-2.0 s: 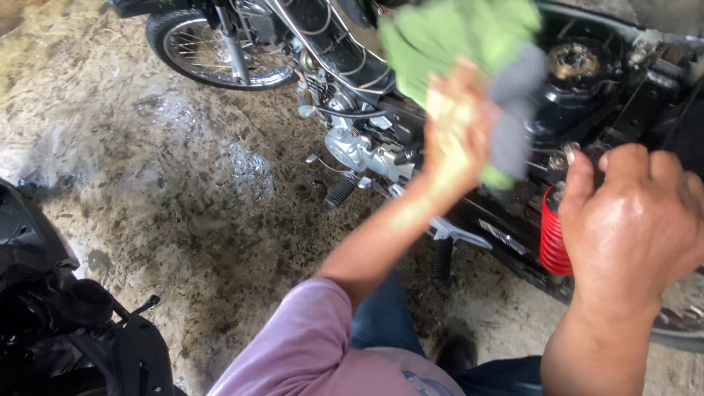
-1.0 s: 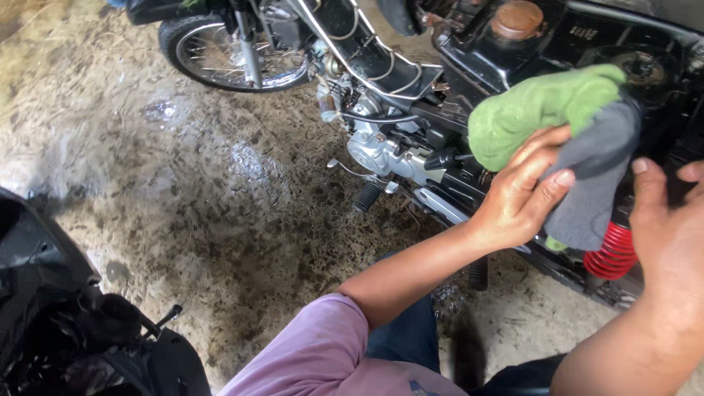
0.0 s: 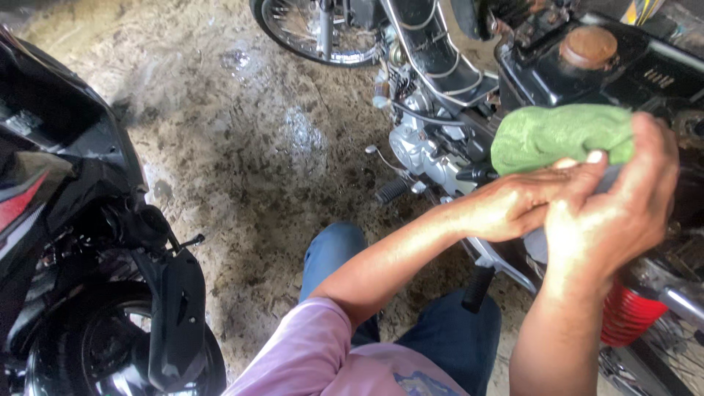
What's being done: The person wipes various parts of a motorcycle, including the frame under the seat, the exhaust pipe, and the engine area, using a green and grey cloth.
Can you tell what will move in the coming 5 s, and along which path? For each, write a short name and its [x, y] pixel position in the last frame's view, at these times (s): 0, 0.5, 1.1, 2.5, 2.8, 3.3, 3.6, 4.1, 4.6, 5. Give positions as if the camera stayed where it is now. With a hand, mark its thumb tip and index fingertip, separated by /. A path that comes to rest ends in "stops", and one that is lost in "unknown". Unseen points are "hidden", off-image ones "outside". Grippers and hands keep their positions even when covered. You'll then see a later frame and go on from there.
green and grey cloth: [567, 145] [565, 142] [352, 12] outside outside outside [329, 12] outside [345, 22] [359, 48]
left hand: [560, 213]/[590, 185] [542, 170]/[543, 164] [366, 25]/[361, 11] outside outside outside [346, 11]/[343, 9] [357, 6]/outside [359, 15]/outside [390, 49]/[390, 30]
right hand: [598, 167]/[638, 129] [631, 156]/[638, 158] [405, 81]/[433, 43] [383, 41]/[414, 10] [380, 39]/[411, 10] [380, 39]/[415, 8] [380, 41]/[415, 10] [385, 46]/[416, 13] stops

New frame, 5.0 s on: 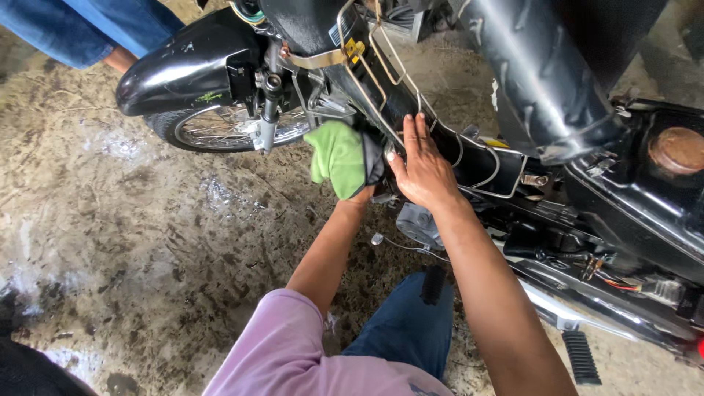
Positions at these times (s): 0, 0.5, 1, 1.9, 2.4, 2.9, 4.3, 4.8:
green and grey cloth: [344, 157] [330, 140] [312, 129] [323, 137] [313, 110] [296, 97] [353, 135] [346, 118]
left hand: [383, 149]/[373, 129] [376, 156]/[374, 140] [318, 108]/[310, 102] [306, 102]/[324, 99] [322, 108]/[326, 97] [311, 96]/[307, 86] [385, 169]/[390, 137] [376, 154]/[384, 134]
right hand: [393, 154]/[414, 114] [391, 157]/[412, 114] [394, 164]/[416, 120] [395, 168]/[420, 122] [399, 162]/[422, 120] [310, 144]/[315, 113] [367, 171]/[373, 166] [383, 181]/[386, 173]

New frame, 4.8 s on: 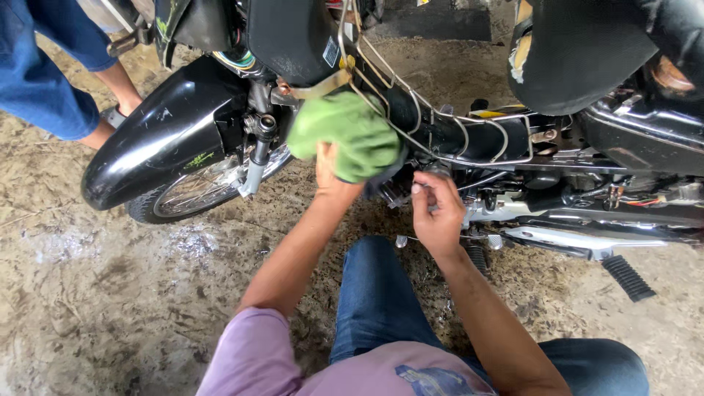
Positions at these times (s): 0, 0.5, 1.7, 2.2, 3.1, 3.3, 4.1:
green and grey cloth: [350, 134] [395, 158] [277, 70] [313, 123] [449, 194] [440, 192] [449, 197]
left hand: [392, 160]/[393, 138] [410, 186]/[414, 168] [301, 95]/[276, 67] [320, 128]/[310, 109] [446, 222]/[433, 176] [443, 208]/[444, 178] [453, 216]/[451, 200]
right hand: [418, 183]/[419, 175] [402, 182]/[433, 157] [323, 109]/[317, 89] [327, 149]/[330, 125] [429, 203]/[439, 191] [445, 202]/[449, 195] [457, 221]/[457, 211]

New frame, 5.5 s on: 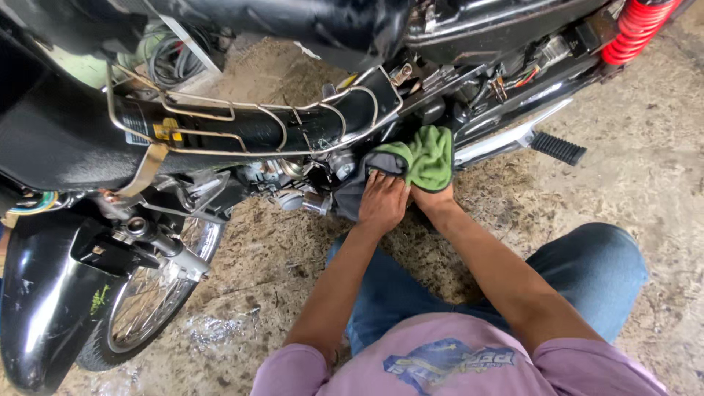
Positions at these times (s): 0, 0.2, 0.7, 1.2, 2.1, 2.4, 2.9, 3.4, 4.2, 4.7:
green and grey cloth: [401, 167] [425, 159] [417, 169] [414, 167] [489, 109] [485, 104] [470, 131] [505, 150] [419, 179] [375, 157]
left hand: [408, 183]/[404, 169] [428, 169]/[428, 141] [420, 187]/[415, 163] [424, 178]/[427, 169] [464, 173]/[455, 149] [460, 173]/[450, 156] [445, 179]/[439, 158] [455, 188]/[455, 180] [407, 191]/[400, 194] [327, 163]/[331, 165]
right hand: [406, 168]/[410, 152] [425, 155]/[424, 147] [425, 160]/[427, 148] [443, 163]/[446, 152] [489, 108]/[496, 90] [487, 103]/[488, 82] [449, 158]/[448, 135] [483, 158]/[491, 148] [405, 195]/[410, 193] [357, 203]/[363, 182]

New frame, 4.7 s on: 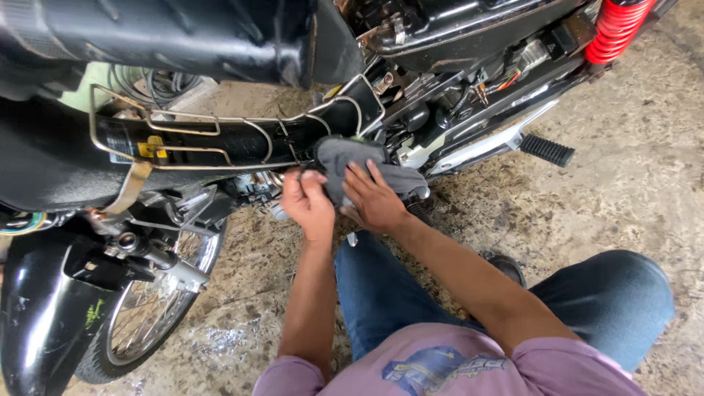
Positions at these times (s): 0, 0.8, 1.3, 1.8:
green and grey cloth: [361, 167] [381, 181] [388, 180] [365, 181]
left hand: [312, 175]/[316, 176] [367, 196]/[360, 182] [375, 197]/[362, 185] [341, 169]/[347, 165]
right hand: [346, 212]/[351, 191] [360, 230]/[360, 197] [367, 234]/[368, 211] [372, 208]/[373, 188]

